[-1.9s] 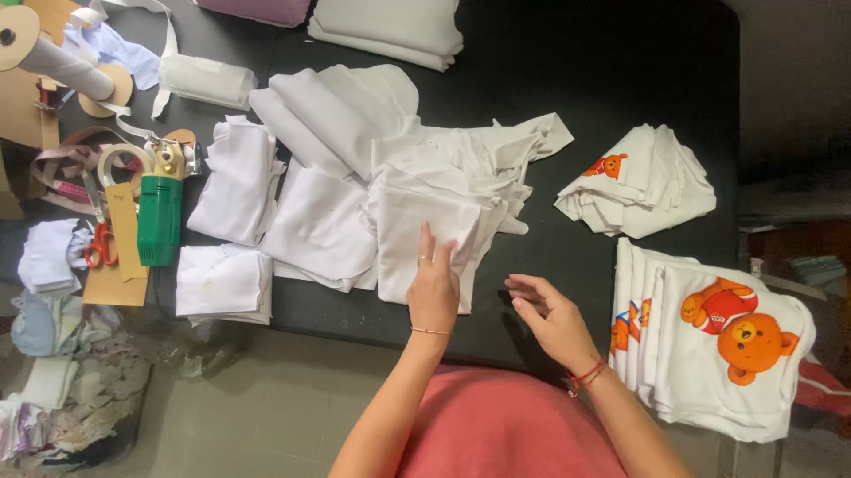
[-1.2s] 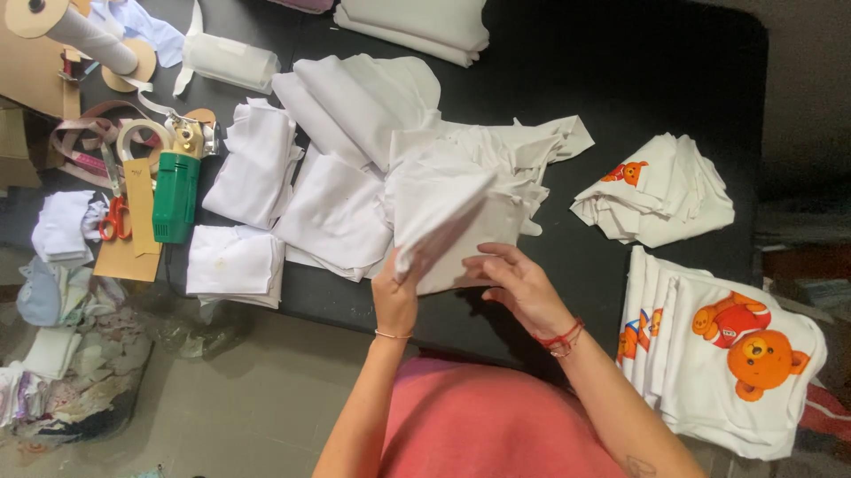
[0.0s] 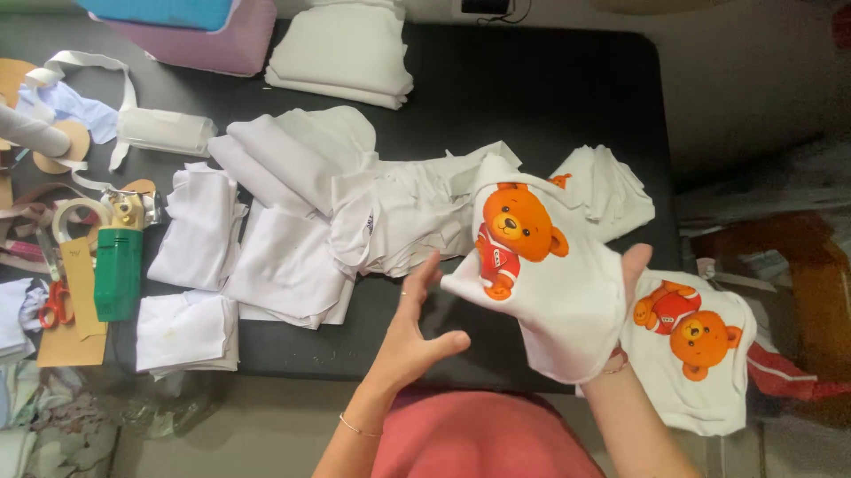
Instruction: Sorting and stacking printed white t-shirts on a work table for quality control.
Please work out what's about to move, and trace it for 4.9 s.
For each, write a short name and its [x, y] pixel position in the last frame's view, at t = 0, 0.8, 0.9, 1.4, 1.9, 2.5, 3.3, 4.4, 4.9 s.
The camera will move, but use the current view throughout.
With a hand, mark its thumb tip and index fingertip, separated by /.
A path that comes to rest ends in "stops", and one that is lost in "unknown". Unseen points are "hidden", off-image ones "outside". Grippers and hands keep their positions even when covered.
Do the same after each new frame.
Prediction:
folded white shirt with orange bear print: [548, 266] [682, 358] [678, 371] [760, 335] [710, 354] [669, 354] [707, 76] [586, 98] [586, 98]
stack of white bear-print shirts: [689, 348] [689, 348] [689, 348] [689, 348] [689, 348] [616, 318] [653, 63] [576, 120] [576, 120]
loose pile of white cut shirt panels: [412, 212] [412, 212] [412, 212] [412, 212] [412, 212] [412, 212] [412, 212] [410, 213] [447, 285]
left hand: [467, 335]/[436, 255] [550, 342]/[526, 348] [605, 334]/[610, 361] [680, 390]/[626, 395] [660, 382]/[644, 381] [613, 345]/[596, 353] [642, 76]/[623, 86] [371, 241]/[339, 238] [412, 329]/[410, 303]
right hand: [549, 243]/[487, 248] [795, 366]/[722, 315] [791, 384]/[724, 350] [810, 382]/[830, 370] [766, 361]/[778, 354] [715, 361]/[699, 367] [739, 111]/[719, 106] [457, 225]/[459, 228] [500, 305]/[496, 289]

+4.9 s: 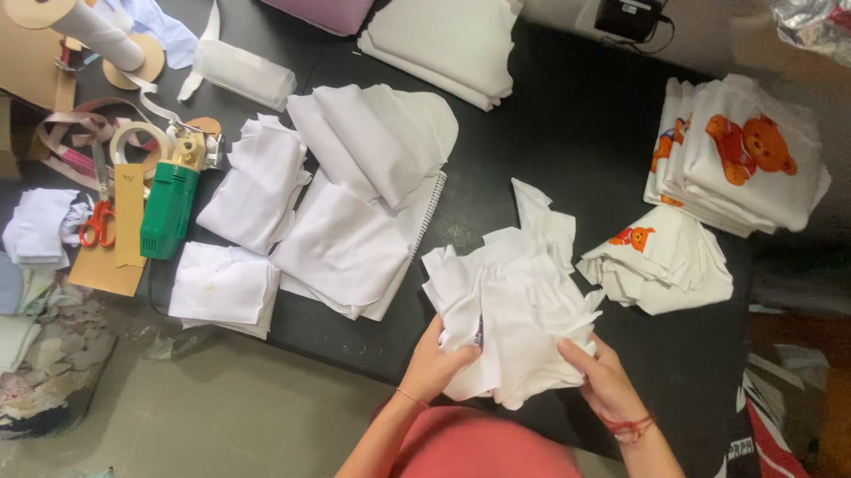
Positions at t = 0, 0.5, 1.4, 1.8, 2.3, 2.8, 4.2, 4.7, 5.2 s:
loose pile of white cut shirt panels: [516, 312] [505, 330] stops
bundle of white text-printed panels: hidden [490, 340] [439, 318] [468, 336] [470, 324] [469, 330] [409, 348] [481, 365] [480, 319]
white panel printed DALE QUILMES: hidden hidden hidden hidden hidden hidden [420, 355] [490, 373] [481, 315]
left hand: [472, 350]/[469, 318] [441, 361]/[420, 349] [377, 325]/[394, 314] [410, 352]/[420, 343] [503, 385]/[489, 328] [412, 359]/[397, 315] [403, 363]/[388, 335] [478, 375]/[483, 317] [479, 348]/[448, 316]
right hand: [562, 345]/[556, 324] [584, 355]/[616, 326] [464, 387]/[443, 354] [534, 353]/[546, 325] [519, 356]/[542, 328] [521, 349]/[539, 327] outside [537, 365]/[515, 346] [525, 306]/[533, 272]

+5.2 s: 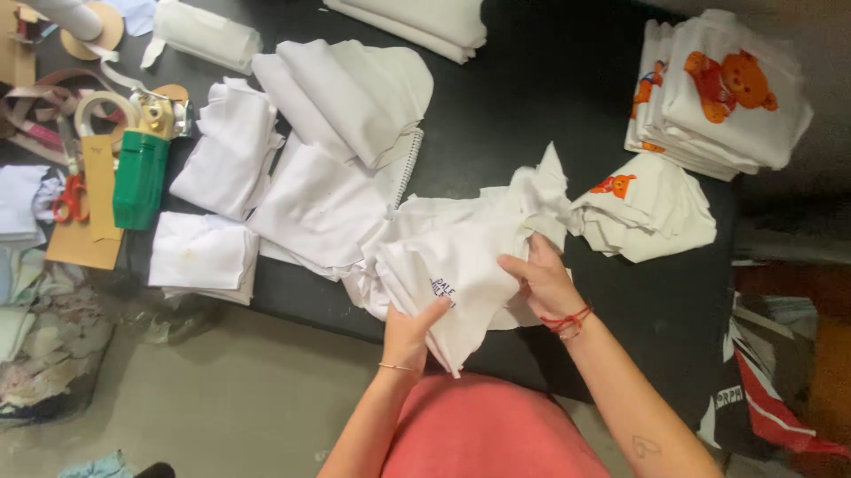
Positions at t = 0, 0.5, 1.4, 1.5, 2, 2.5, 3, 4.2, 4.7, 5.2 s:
bundle of white text-printed panels: [459, 276] [460, 251] stops
white panel printed DALE QUILMES: [459, 272] [460, 242] [460, 242] [460, 242] [460, 242] [460, 242] [460, 242] [459, 236] [460, 237] [435, 229]
stack of plain white panels: [316, 210] [316, 210] [316, 210] [316, 210] [316, 210] [293, 204] [293, 202] [311, 227] stops
single plain white panel: hidden hidden hidden hidden hidden hidden hidden [308, 227] [303, 226] [289, 213]
left hand: [454, 300]/[424, 273] [471, 359]/[476, 349] [372, 278]/[369, 302] [369, 271]/[362, 287] [265, 218]/[254, 193] [271, 199]/[275, 202] [257, 233]/[295, 252] [321, 295]/[321, 279] [317, 284]/[318, 283] [291, 258]/[288, 263]
right hand: [500, 259]/[509, 226] [501, 214]/[506, 168] [477, 292]/[469, 291] [451, 282]/[445, 281] [345, 262]/[342, 260] [324, 276]/[316, 283] [305, 183]/[341, 153] [437, 284]/[444, 268] [434, 307]/[442, 277] [427, 274]/[438, 280]

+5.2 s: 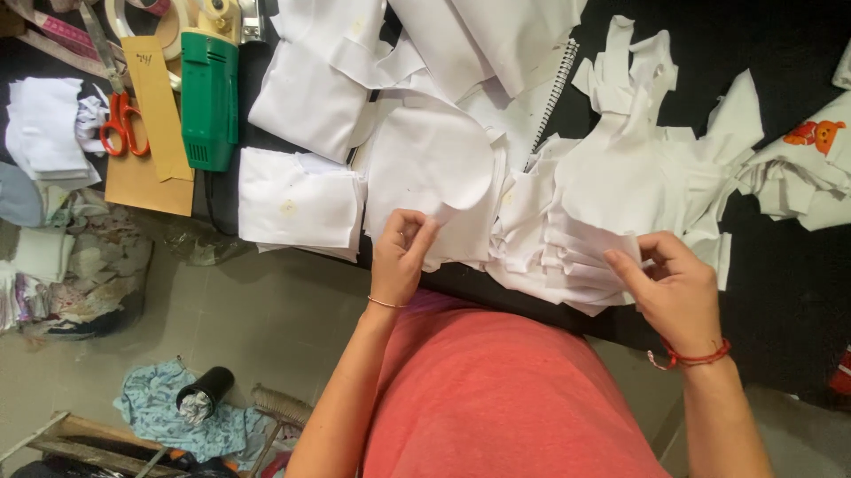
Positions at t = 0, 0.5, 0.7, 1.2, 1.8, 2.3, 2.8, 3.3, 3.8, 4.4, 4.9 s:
white panel printed DALE QUILMES: [612, 193] [598, 220] [572, 208] [432, 178] [443, 201] [474, 241] [553, 248] [660, 245] [686, 284] [707, 276] [682, 265]
single plain white panel: [428, 166] [416, 173] [409, 170] [404, 186] [421, 208] [468, 259] hidden hidden hidden hidden hidden
left hand: [433, 224]/[426, 229] [372, 201]/[370, 204] [381, 205]/[396, 185] [397, 234]/[403, 234] [396, 257]/[406, 288] [421, 268]/[475, 233] [399, 269]/[458, 238] [622, 233]/[592, 189] [688, 263]/[680, 287] [709, 274]/[655, 270] [692, 261]/[656, 266]
right hand: [611, 254]/[625, 263] [622, 203]/[643, 199] [588, 195]/[614, 193] [420, 236]/[427, 212] [415, 278]/[400, 249] [549, 250]/[488, 266] [624, 242]/[596, 213] [726, 271]/[695, 259] [744, 313]/[707, 294] [805, 305]/[813, 289] [771, 291]/[770, 275]

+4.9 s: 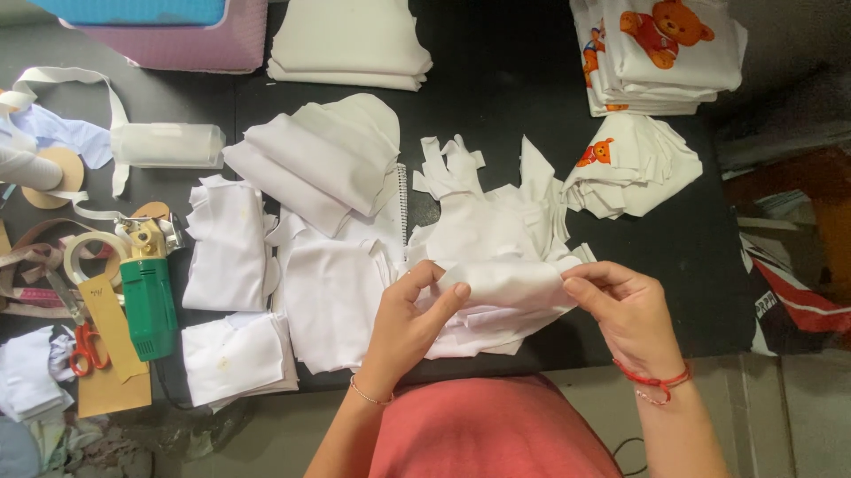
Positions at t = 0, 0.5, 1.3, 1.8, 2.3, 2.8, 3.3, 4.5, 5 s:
white panel printed DALE QUILMES: [505, 289] [518, 311] [479, 279] [480, 268] [495, 271] [490, 276] [492, 273] [497, 275] [528, 268]
left hand: [465, 289]/[453, 301] [469, 304]/[466, 302] [441, 275]/[426, 260] [444, 268]/[442, 267] [465, 292]/[450, 252] [458, 311]/[444, 272] [461, 306]/[447, 265] [482, 244]/[468, 241] [511, 271]/[469, 221]
right hand: [569, 283]/[566, 272] [560, 305]/[562, 283] [517, 287]/[525, 277] [520, 263]/[523, 258] [544, 267]/[549, 254] [534, 279]/[541, 270] [541, 278]/[547, 268] [528, 269]/[545, 235] [568, 254]/[585, 198]

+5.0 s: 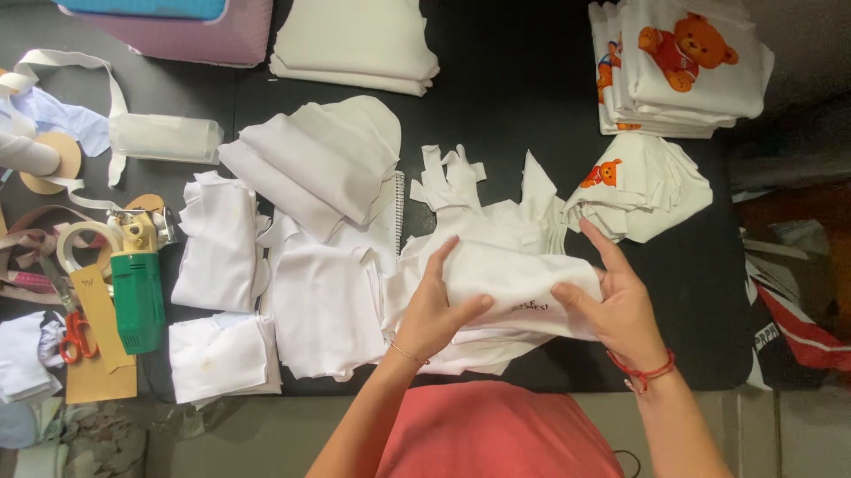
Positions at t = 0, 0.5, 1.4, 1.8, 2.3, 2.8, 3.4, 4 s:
white panel printed DALE QUILMES: [521, 289] [558, 311] [671, 56] [631, 68] [631, 68] [631, 68] hidden hidden
white panel printed DALE QUILMES: [465, 231] [465, 231] [465, 231] [465, 231] [457, 275] [431, 286] [256, 269] [273, 313]
left hand: [497, 304]/[460, 244] [536, 307]/[535, 298] [447, 311]/[427, 276] [453, 356]/[457, 356] [369, 368]/[359, 353] [358, 357]/[353, 354] [330, 368]/[325, 353] [320, 372]/[312, 371]
right hand: [559, 288]/[583, 229] [603, 328]/[610, 304] [726, 28]/[737, 0] [603, 138]/[607, 111] [471, 328]/[469, 311] [474, 317]/[475, 298] [361, 230]/[359, 223] [341, 362]/[331, 354]

